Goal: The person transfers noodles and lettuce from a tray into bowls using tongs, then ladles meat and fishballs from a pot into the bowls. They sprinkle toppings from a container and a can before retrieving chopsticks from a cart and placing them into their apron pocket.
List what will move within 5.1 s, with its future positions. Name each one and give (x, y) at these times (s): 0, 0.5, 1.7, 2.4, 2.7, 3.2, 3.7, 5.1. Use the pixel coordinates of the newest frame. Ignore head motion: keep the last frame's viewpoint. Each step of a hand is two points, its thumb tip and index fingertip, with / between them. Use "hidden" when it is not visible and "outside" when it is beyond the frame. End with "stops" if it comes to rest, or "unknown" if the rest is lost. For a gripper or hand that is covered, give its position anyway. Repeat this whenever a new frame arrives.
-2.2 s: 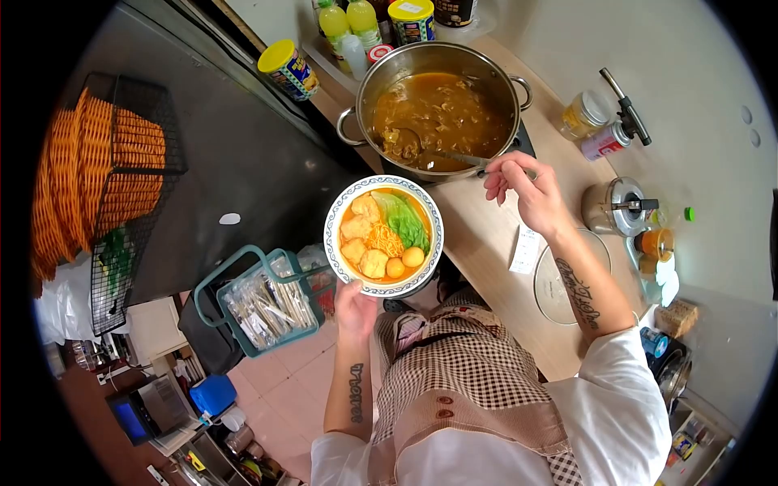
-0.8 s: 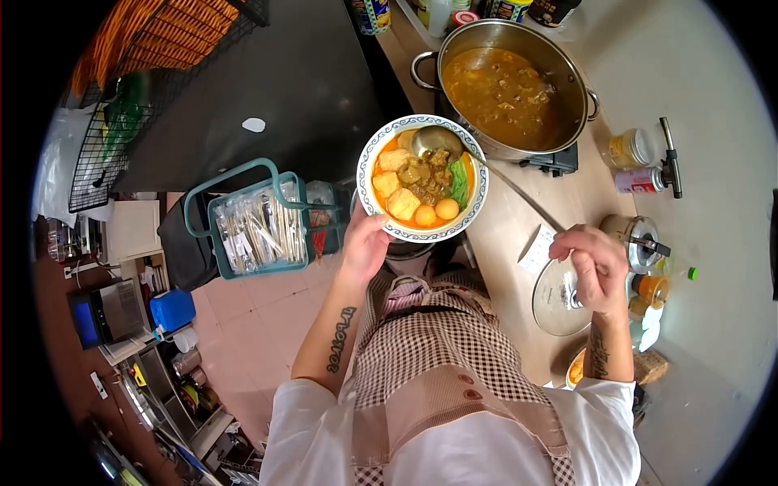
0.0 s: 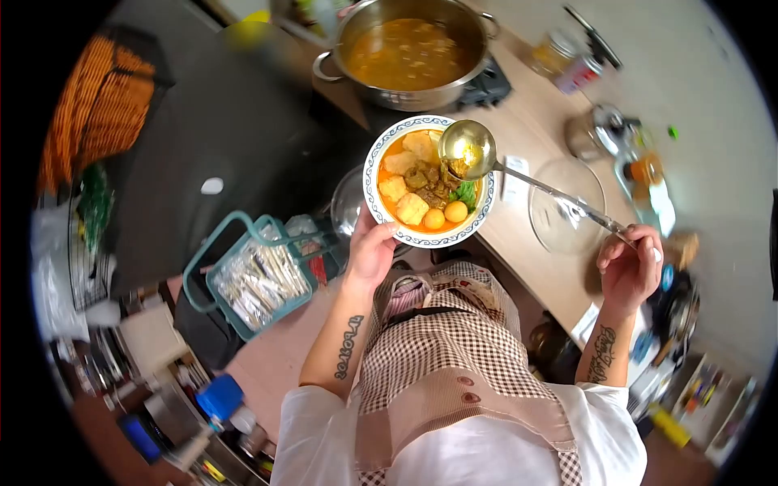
patterned bowl of noodle soup: (429, 181) (564, 295) (626, 331) (626, 331) (626, 331) (626, 331) hidden hidden
patterned bowl of noodle soup: (617, 268) (617, 268) (617, 268) (616, 276) (588, 280) (442, 226) (387, 181) (378, 164)
long metal ladle: (535, 185) (609, 345) (633, 373) (648, 360) (632, 329) (537, 180) (455, 21) (491, 48)
left hand: (392, 224)/(384, 186) (524, 304)/(529, 269) (606, 291)/(595, 272) (594, 299)/(590, 270) (560, 306)/(555, 270) (412, 268)/(394, 222) (367, 238)/(346, 203) (360, 220)/(343, 189)
right hand: (653, 238)/(629, 232) (634, 402)/(626, 393) (636, 408)/(632, 401) (660, 401)/(654, 395) (665, 368)/(654, 363) (646, 235)/(628, 229) (485, 37)/(477, 28) (524, 53)/(523, 55)

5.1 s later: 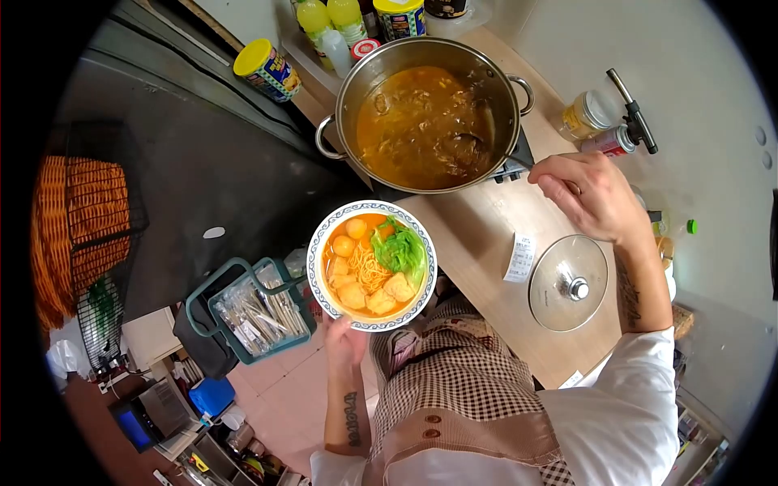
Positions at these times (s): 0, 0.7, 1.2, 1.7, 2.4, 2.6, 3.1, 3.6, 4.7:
long metal ladle: (506, 164) (455, 161) (444, 170) (459, 183) (418, 262) (419, 254) (462, 170) (436, 187) (438, 234)
right hand: (544, 178)/(542, 176) (518, 149)/(501, 163) (518, 176)/(502, 187) (576, 197)/(548, 203) (511, 324)/(500, 312) (515, 326)/(509, 312) (558, 243)/(549, 239) (495, 205)/(486, 206) (549, 257)/(528, 257)

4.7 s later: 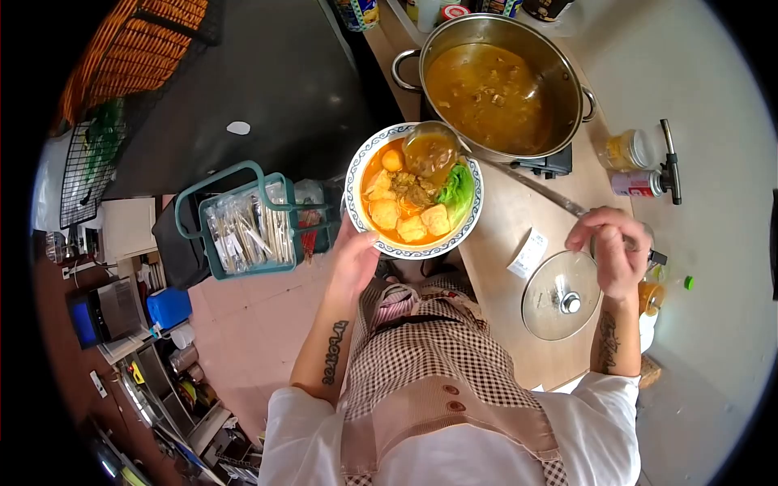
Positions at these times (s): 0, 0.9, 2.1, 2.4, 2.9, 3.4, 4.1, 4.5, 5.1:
patterned bowl of noodle soup: (415, 191) (417, 195) (431, 207) (431, 201) (428, 197) (432, 204) (509, 312) (543, 359) (559, 360)
long metal ladle: (511, 174) (505, 192) (527, 149) (519, 196) (518, 177) (520, 116) (497, 80) stops
left hand: (373, 232)/(370, 194) (377, 237)/(372, 196) (385, 247)/(386, 206) (384, 242)/(382, 200) (380, 238)/(380, 194) (382, 246)/(384, 201) (466, 313)/(485, 283) (516, 358)/(530, 335) (537, 362)/(544, 343)
right hand: (604, 224)/(583, 221) (592, 250)/(576, 252) (632, 214)/(609, 205) (592, 292)/(581, 281) (613, 273)/(591, 262) (579, 143)/(564, 134) (568, 402)/(563, 390) (611, 418)/(618, 415) (648, 369)/(669, 371)

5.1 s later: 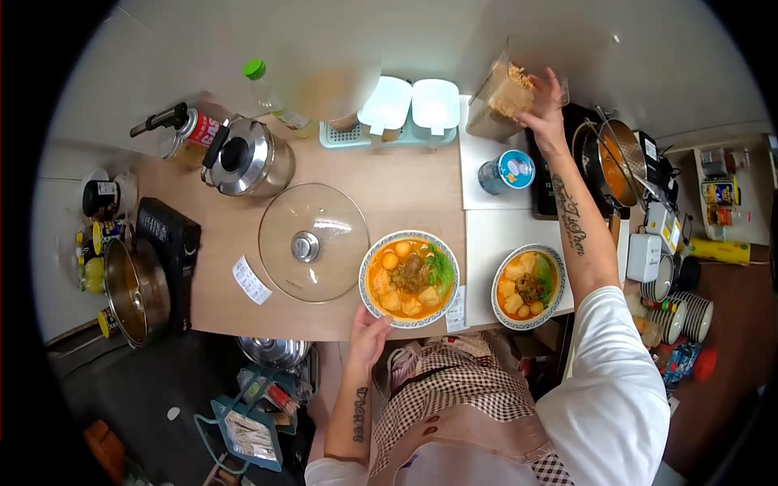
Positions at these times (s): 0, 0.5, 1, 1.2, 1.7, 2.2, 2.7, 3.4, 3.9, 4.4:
clear container of fried topping: (501, 100) (572, 206) (451, 348) (450, 346) (455, 344) (474, 347) (550, 353) (585, 335) (517, 83) (506, 100)
left hand: (388, 316)/(378, 290) (370, 346)/(364, 321) (307, 364)/(305, 350) (304, 367)/(302, 355) (307, 373)/(307, 365) (309, 367)/(309, 361) (313, 354)/(313, 349) (321, 358)/(318, 352) (344, 386)/(340, 378) (347, 387)/(344, 379)
right hand: (513, 114)/(543, 68) (649, 243)/(701, 126) (448, 359)/(490, 294) (448, 354)/(483, 293) (446, 357)/(482, 296) (460, 389)/(513, 321) (544, 368)/(587, 326) (587, 381)/(639, 319) (533, 106)/(569, 48) (511, 193)/(537, 142)

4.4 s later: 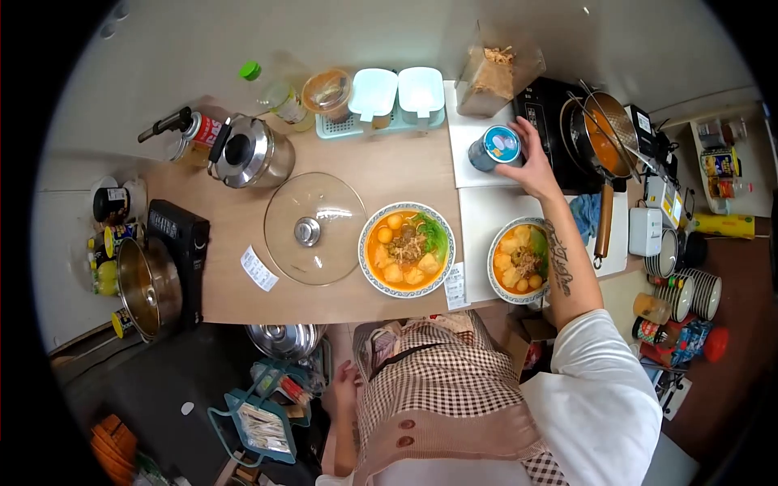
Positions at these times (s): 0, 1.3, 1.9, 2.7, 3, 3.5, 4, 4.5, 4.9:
blue can: (495, 148) (425, 244) (458, 261) (553, 274) (556, 277) (551, 274) (566, 255) (494, 134) (496, 134)
left hand: (352, 369)/(350, 362) (334, 376)/(333, 370) (334, 374)/(334, 369) (329, 356)/(329, 350) (333, 357)/(333, 351) (334, 357)/(333, 351) (337, 357)/(336, 352) (362, 385)/(366, 378) (354, 328)/(353, 315)
right hand: (495, 167)/(518, 117) (423, 276)/(400, 244) (429, 293)/(446, 239) (543, 300)/(557, 264) (547, 301)/(558, 265) (544, 300)/(555, 262) (551, 268)/(582, 232) (487, 142)/(509, 115) (498, 273)/(496, 254)

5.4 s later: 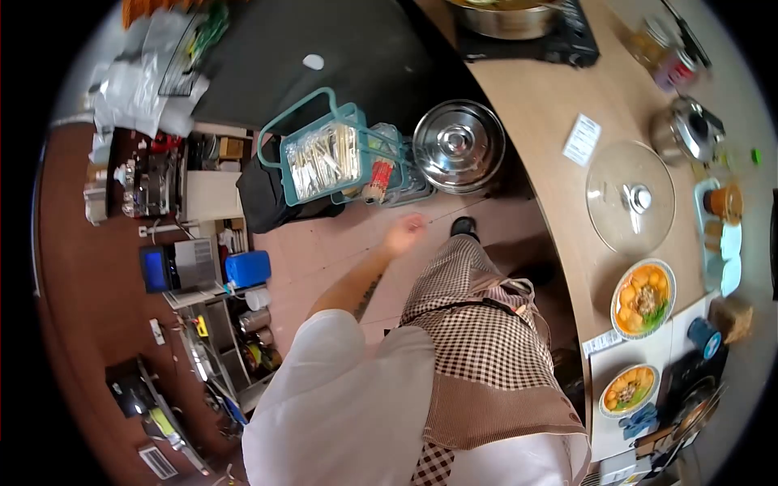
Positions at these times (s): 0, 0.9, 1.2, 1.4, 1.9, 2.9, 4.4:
plastic-wrapped chopsticks: hidden hidden (314, 157) (295, 148) (362, 328) (373, 369) hidden
left hand: (423, 229)/(424, 222) (328, 163)/(322, 168) (320, 162)/(318, 162) (310, 163)/(309, 158) (355, 291)/(408, 274) (431, 327)/(438, 327) (618, 306)/(625, 281)
right hand: (549, 357)/(551, 350) (450, 336)/(460, 332) (435, 339)/(446, 336) (428, 317)/(445, 310) (361, 315)/(364, 313) (373, 384)/(372, 366) (592, 418)/(597, 409)

